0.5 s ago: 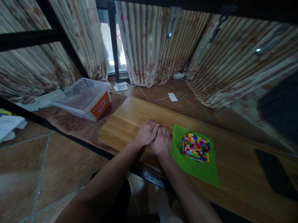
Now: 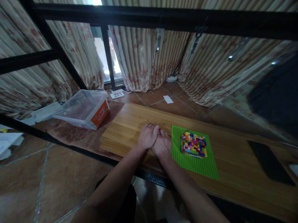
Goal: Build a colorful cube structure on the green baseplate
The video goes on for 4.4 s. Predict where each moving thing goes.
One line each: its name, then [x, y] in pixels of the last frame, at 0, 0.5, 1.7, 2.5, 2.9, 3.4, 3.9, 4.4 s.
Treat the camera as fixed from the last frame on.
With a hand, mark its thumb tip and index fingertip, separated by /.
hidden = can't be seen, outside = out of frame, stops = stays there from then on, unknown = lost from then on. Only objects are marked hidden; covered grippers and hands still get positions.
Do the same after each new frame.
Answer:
handful of small colorful bricks: hidden hidden [159, 134] [180, 144] [187, 147] [190, 149] [192, 151] hidden
left hand: [159, 127]/[160, 133] [158, 126]/[158, 134] [157, 125]/[159, 128] [175, 132]/[180, 132] [184, 136]/[191, 136] [191, 137]/[196, 137] [200, 138]/[203, 142] [210, 141]/[201, 146]
right hand: [154, 136]/[155, 132] [155, 135]/[155, 133] [166, 123]/[163, 130] [192, 126]/[186, 132] [238, 127]/[214, 135] [196, 149]/[191, 140] [214, 143]/[212, 140] [204, 144]/[203, 141]

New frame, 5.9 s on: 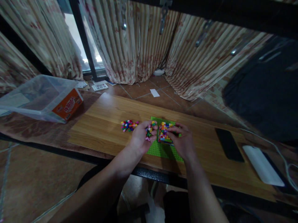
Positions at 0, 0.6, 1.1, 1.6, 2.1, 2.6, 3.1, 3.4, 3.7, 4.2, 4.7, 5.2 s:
handful of small colorful bricks: [150, 132] [150, 132] [155, 136] [159, 137] [155, 135] [151, 134] [151, 134] [151, 135] [152, 134] [156, 137] [156, 139] [153, 136]
left hand: [153, 124]/[153, 124] [154, 124]/[154, 124] [163, 122]/[160, 128] [168, 124]/[165, 135] [162, 121]/[159, 131] [159, 121]/[156, 126] [160, 120]/[155, 127] [159, 120]/[156, 126] [160, 121]/[159, 127] [165, 128]/[162, 130] [168, 125]/[164, 132] [158, 125]/[162, 128]
right hand: [167, 131]/[167, 131] [166, 131]/[166, 131] [174, 127]/[170, 126] [167, 131]/[163, 130] [171, 131]/[170, 130] [170, 132]/[169, 132] [168, 132]/[169, 133] [169, 131]/[169, 133] [168, 131]/[168, 133] [166, 131]/[163, 128] [164, 133]/[162, 129] [173, 131]/[172, 129]

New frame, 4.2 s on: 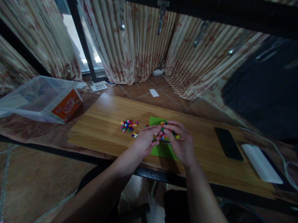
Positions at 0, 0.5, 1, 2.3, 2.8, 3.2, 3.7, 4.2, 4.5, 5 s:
left hand: [165, 128]/[162, 130] [168, 125]/[163, 131] [157, 125]/[162, 128] [162, 126]/[159, 129] [162, 125]/[160, 129] [164, 127]/[163, 129] [165, 128]/[165, 129] [164, 126]/[165, 130] [156, 126]/[159, 126] [160, 124]/[160, 129]
right hand: [166, 130]/[163, 127] [164, 133]/[162, 129] [172, 131]/[171, 129] [169, 132]/[171, 129] [170, 130]/[171, 128] [170, 130]/[171, 129] [167, 131]/[164, 129] [170, 131]/[169, 130] [174, 132]/[175, 132] [173, 132]/[173, 132]

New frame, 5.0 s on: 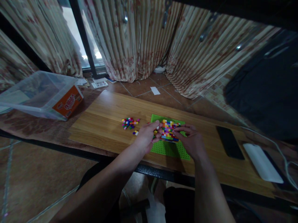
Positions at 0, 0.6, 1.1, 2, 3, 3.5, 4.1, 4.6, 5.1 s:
handful of small colorful bricks: [156, 133] [156, 133] [156, 133] hidden [156, 135] [155, 135] [156, 134] [158, 135] [160, 137]
left hand: [162, 122]/[162, 127] [163, 120]/[163, 128] [163, 127]/[161, 129] [170, 129]/[165, 133] [167, 126]/[161, 129] [166, 124]/[161, 128] [165, 124]/[162, 128] [168, 127]/[164, 130] [172, 129]/[167, 133]
right hand: [174, 130]/[174, 130] [173, 129]/[175, 132] [174, 130]/[175, 132] [169, 130]/[164, 129] [181, 127]/[178, 125] [174, 131]/[175, 130] [173, 132]/[176, 130] [175, 128]/[173, 125] [169, 131]/[167, 129]

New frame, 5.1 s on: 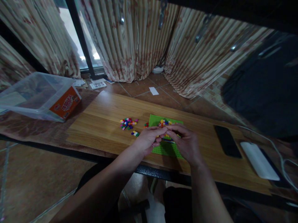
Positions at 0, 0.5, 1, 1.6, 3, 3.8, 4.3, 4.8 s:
handful of small colorful bricks: [158, 137] [152, 134] [148, 130] [150, 131] [159, 135] [158, 134] [153, 133] [154, 133]
left hand: [170, 129]/[166, 133] [156, 124]/[157, 124] [151, 125]/[151, 121] [154, 121]/[155, 124] [166, 128]/[169, 128] [163, 124]/[166, 128] [158, 127]/[161, 125] [160, 128]/[162, 125]
right hand: [167, 131]/[165, 129] [177, 130]/[174, 126] [179, 129]/[177, 129] [175, 131]/[174, 131] [168, 131]/[165, 129] [177, 129]/[176, 130] [178, 131]/[177, 135] [179, 129]/[178, 134]

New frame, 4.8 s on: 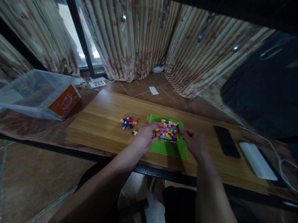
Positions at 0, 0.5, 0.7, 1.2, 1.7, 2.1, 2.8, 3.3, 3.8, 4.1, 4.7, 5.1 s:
small pink brick: hidden hidden [155, 141] [158, 159] [159, 160] [158, 161] [155, 163] [160, 152] [187, 133] [181, 132] [179, 133] [178, 132]
right hand: [180, 129]/[179, 134] [177, 127]/[178, 135] [176, 127]/[178, 135] [178, 129]/[177, 133] [164, 161]/[158, 164] [163, 162]/[157, 165] [160, 165]/[155, 166] [162, 153]/[159, 155] [185, 132]/[186, 133] [180, 131]/[179, 131] [179, 132]/[175, 135] [179, 132]/[177, 133]

